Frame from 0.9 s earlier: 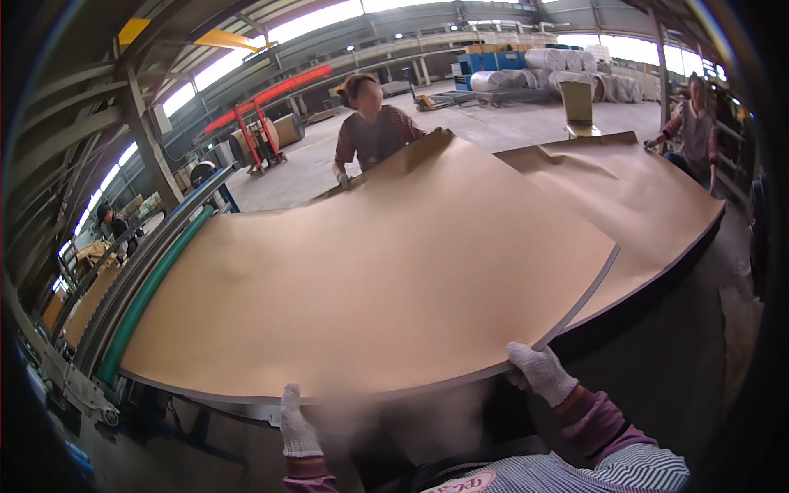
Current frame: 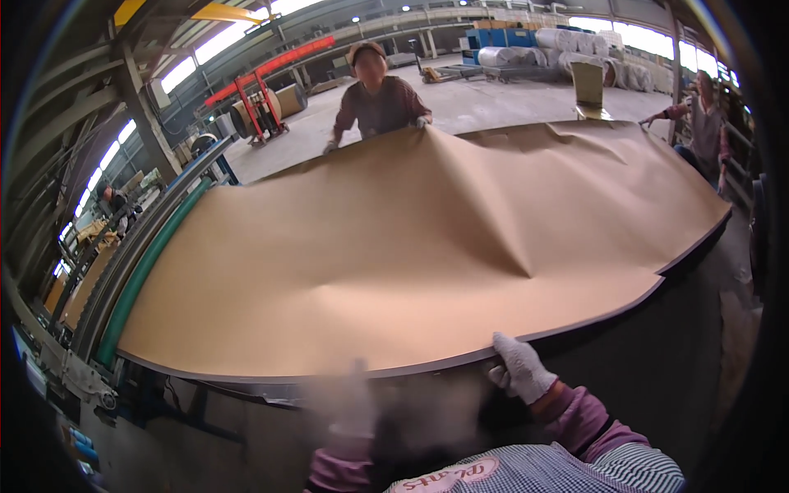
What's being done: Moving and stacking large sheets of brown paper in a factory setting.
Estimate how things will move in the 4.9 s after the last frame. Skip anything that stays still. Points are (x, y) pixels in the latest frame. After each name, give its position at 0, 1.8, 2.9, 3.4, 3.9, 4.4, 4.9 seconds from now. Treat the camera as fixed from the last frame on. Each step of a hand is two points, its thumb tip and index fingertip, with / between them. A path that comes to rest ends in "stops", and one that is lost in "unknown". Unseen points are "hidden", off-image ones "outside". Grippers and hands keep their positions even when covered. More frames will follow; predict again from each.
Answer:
large brown paper sheet: (388, 259) (471, 235) (528, 222) (522, 229) (552, 214) stops
large brown paper sheet: hidden hidden (221, 283) (221, 283) (221, 318) (236, 295) (239, 243)
left hand: (353, 369)/(367, 369) (246, 363)/(257, 359) (437, 349)/(438, 357) (431, 339)/(416, 336) (303, 391)/(297, 403) (247, 366)/(256, 367) (226, 301)/(246, 316)
right hand: (495, 334)/(489, 352) (639, 247)/(633, 255) (647, 270)/(646, 272) (645, 282)/(647, 290) (618, 227)/(621, 238) (455, 307)/(454, 310) (442, 330)/(444, 311)

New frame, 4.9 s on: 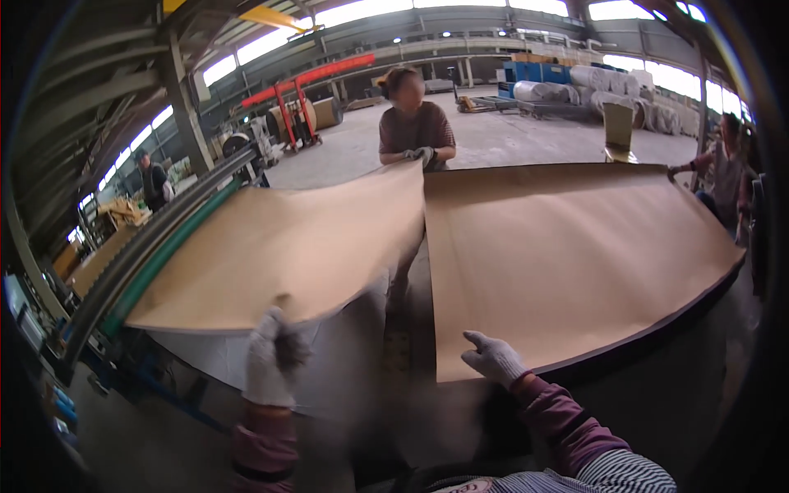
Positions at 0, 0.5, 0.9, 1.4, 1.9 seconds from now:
large brown paper sheet: (290, 253) (345, 292) (409, 274) (468, 280) (525, 242)
left hand: (271, 308)/(289, 324) (400, 376)/(406, 381) (311, 370)/(329, 368) (375, 386)/(382, 390) (481, 386)/(491, 398)
right hand: (465, 358)/(469, 341) (437, 366)/(432, 369) (522, 364)/(513, 370) (593, 344)/(592, 352) (536, 373)/(525, 390)

